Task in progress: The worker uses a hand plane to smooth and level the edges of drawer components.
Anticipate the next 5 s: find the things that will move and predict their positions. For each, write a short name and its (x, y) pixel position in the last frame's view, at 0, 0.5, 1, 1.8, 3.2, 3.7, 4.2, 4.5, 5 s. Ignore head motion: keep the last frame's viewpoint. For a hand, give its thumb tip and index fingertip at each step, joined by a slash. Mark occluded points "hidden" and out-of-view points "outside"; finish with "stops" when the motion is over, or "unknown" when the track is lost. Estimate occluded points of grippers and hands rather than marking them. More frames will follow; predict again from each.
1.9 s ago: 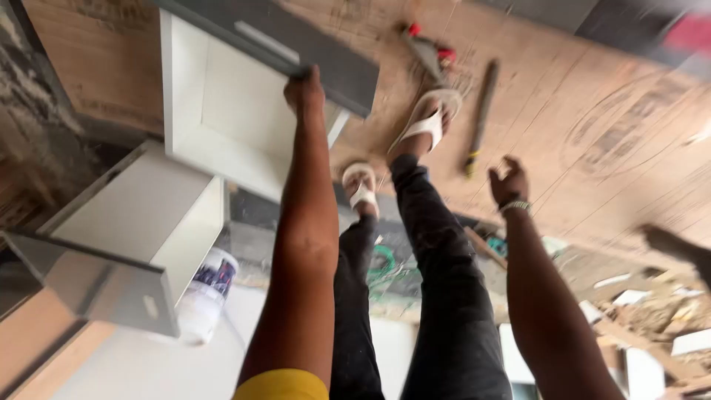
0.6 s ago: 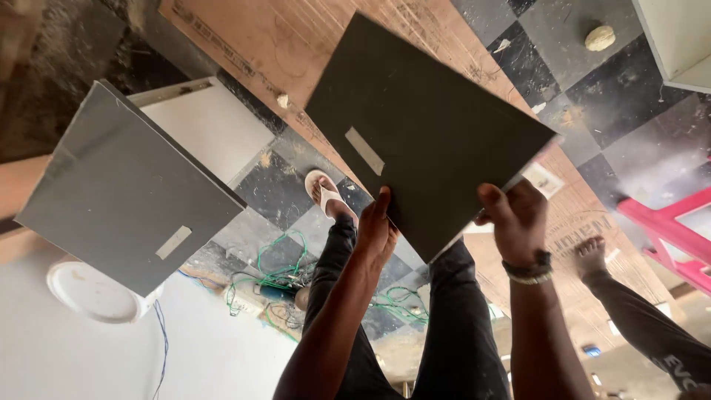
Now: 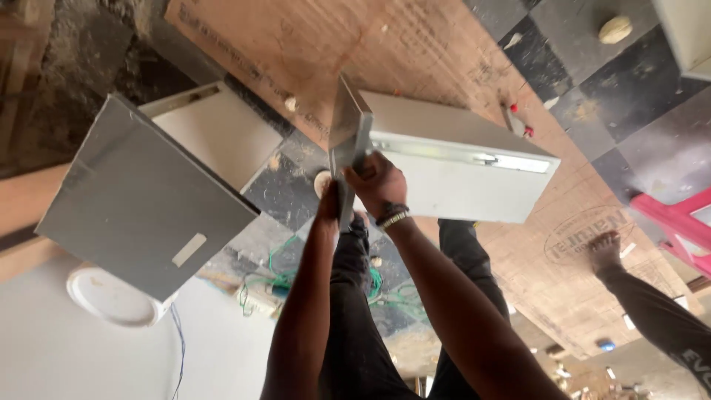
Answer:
white drawer with grey front panel: (439, 161) (440, 156) (471, 128) (410, 113) (404, 126) (410, 127) (427, 123) (430, 105) (432, 121)
hand plane with red handles: (515, 120) (515, 120) hidden hidden (424, 241) (358, 251) (352, 244) (330, 235) (340, 231)
left hand: (351, 166)/(362, 170) (341, 173)/(349, 175) (376, 193)/(369, 187) (337, 193)/(325, 193) (340, 207)/(320, 184) (329, 178)/(355, 183) (341, 173)/(362, 175) (349, 170)/(369, 162) (347, 174)/(368, 168)
right hand: (348, 171)/(364, 174) (574, 161)/(565, 164) (588, 81)/(586, 79) (532, 145)/(531, 153) (435, 242)/(420, 236) (383, 261)/(362, 239) (372, 264)/(359, 243) (337, 261)/(344, 245) (341, 249)/(344, 237)

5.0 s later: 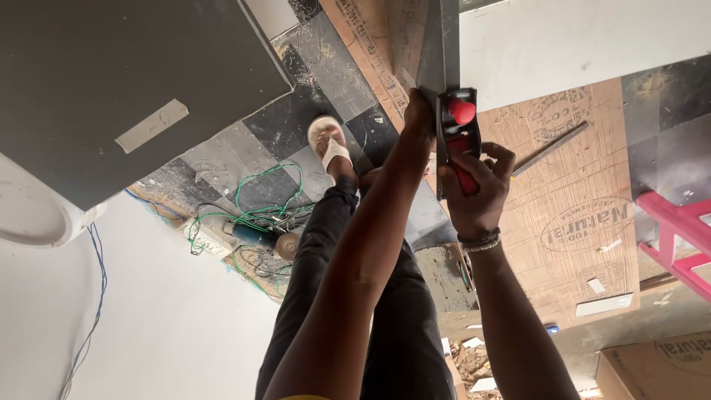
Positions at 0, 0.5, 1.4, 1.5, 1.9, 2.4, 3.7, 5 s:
white drawer with grey front panel: (561, 36) (557, 40) (560, 29) (559, 24) (566, 25) (562, 30) (578, 24) (565, 30)
hand plane with red handles: (459, 142) (464, 74) (455, 175) (453, 102) (459, 165) (454, 172) (476, 32) (464, 80)
left hand: (414, 88)/(437, 89) (418, 91)/(446, 88) (415, 80)/(437, 86) (415, 79)/(440, 81) (417, 80)/(441, 84) (434, 88)/(442, 96) (419, 70)/(442, 81) (406, 69)/(426, 72)
right hand: (439, 172)/(455, 155) (450, 119)/(461, 105) (441, 183)/(450, 169) (442, 140)/(451, 127) (443, 180)/(454, 168) (440, 185)/(448, 169) (453, 81)/(466, 65) (454, 120)/(464, 100)

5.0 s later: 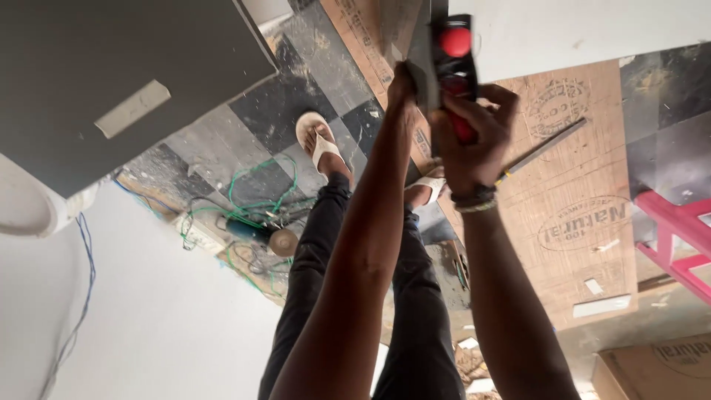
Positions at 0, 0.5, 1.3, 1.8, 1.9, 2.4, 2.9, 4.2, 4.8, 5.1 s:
white drawer with grey front panel: (561, 28) (546, 27) (553, 24) outside outside outside outside (553, 13) stops
hand plane with red handles: (453, 78) (514, 193) (478, 213) (487, 206) (479, 212) (539, 92) (534, 148) (601, 38) (374, 189) (308, 127)
left hand: (399, 67)/(420, 70) (394, 67)/(400, 89) (436, 31)/(418, 14) (458, 36)/outside (422, 65)/(448, 11) (440, 13)/(454, 6) (448, 6)/outside outside outside (437, 130)/(456, 149)
right hand: (443, 119)/(453, 100) (503, 210)/(516, 198) (468, 232)/(480, 219) (508, 229)/(491, 216) (518, 213)/(493, 197) (548, 99)/(537, 82) (540, 153)/(532, 138) (623, 65)/(591, 6) (379, 204)/(382, 175) (305, 152)/(316, 106)

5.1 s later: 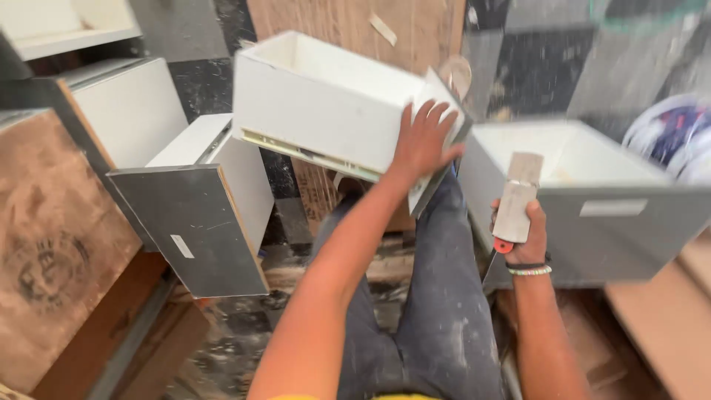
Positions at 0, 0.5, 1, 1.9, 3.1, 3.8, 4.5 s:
hand plane with red handles: (518, 200) (448, 244) (429, 226) (432, 186) (412, 226) (433, 235) (415, 268)
left hand: (459, 147)/(451, 106) (454, 142)/(448, 104) (395, 155)/(389, 117) (394, 155)/(397, 122) stops
right hand: (531, 203)/(505, 193) (464, 262)/(447, 236) (418, 240)/(428, 226) (409, 202)/(423, 197) (399, 227)/(410, 224) (420, 240)/(432, 237) (410, 277)/(414, 269)

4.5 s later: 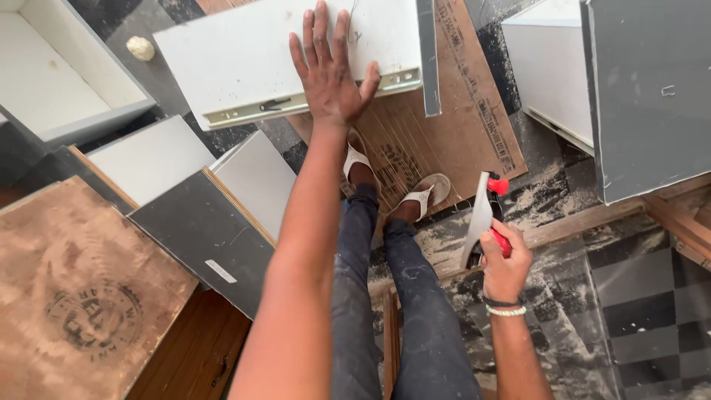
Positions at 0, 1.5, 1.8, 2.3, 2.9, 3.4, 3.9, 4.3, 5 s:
white drawer with grey front panel: (302, 56) (293, 35) (291, 30) (302, 38) (302, 38) (314, 41) (309, 27) (304, 35) (312, 60)
hand plane with red handles: (487, 218) outside outside (500, 145) outside outside outside stops
left hand: (374, 66)/(344, 14) (356, 29)/outside (358, 29)/outside (430, 29)/outside outside outside outside outside outside
right hand: (484, 233)/(491, 222) outside (496, 41)/(521, 14) (488, 176)/(502, 157) (690, 103)/outside (704, 109)/outside outside (426, 82)/(434, 67) (436, 100)/(422, 111)

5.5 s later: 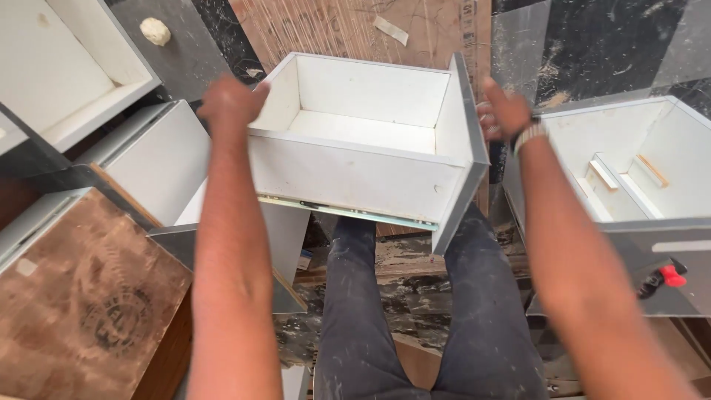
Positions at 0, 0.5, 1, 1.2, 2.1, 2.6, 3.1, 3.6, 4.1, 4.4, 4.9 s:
white drawer with grey front panel: (361, 144) (373, 156) (381, 122) (403, 75) (409, 52) (401, 57) (380, 36) (384, 69) (382, 119) (379, 103) (390, 108)
left hand: (270, 85)/(236, 85) (252, 129)/(246, 118) (263, 138)/(250, 131) (268, 97)/(252, 88) (308, 77)/(296, 74) (363, 53)/(336, 53) outside (366, 76)/(365, 86) (340, 155)/(343, 155) (336, 132)/(352, 135) (255, 130)/(232, 131)
right hand: (489, 81)/(482, 101) (465, 101)/(486, 106) (483, 156)/(505, 157) (505, 113)/(534, 108) (500, 75)/(527, 65) (483, 89)/(529, 69) outside (519, 45)/(517, 40) (506, 160)/(536, 121) (491, 128)/(524, 82) (496, 134)/(537, 107)

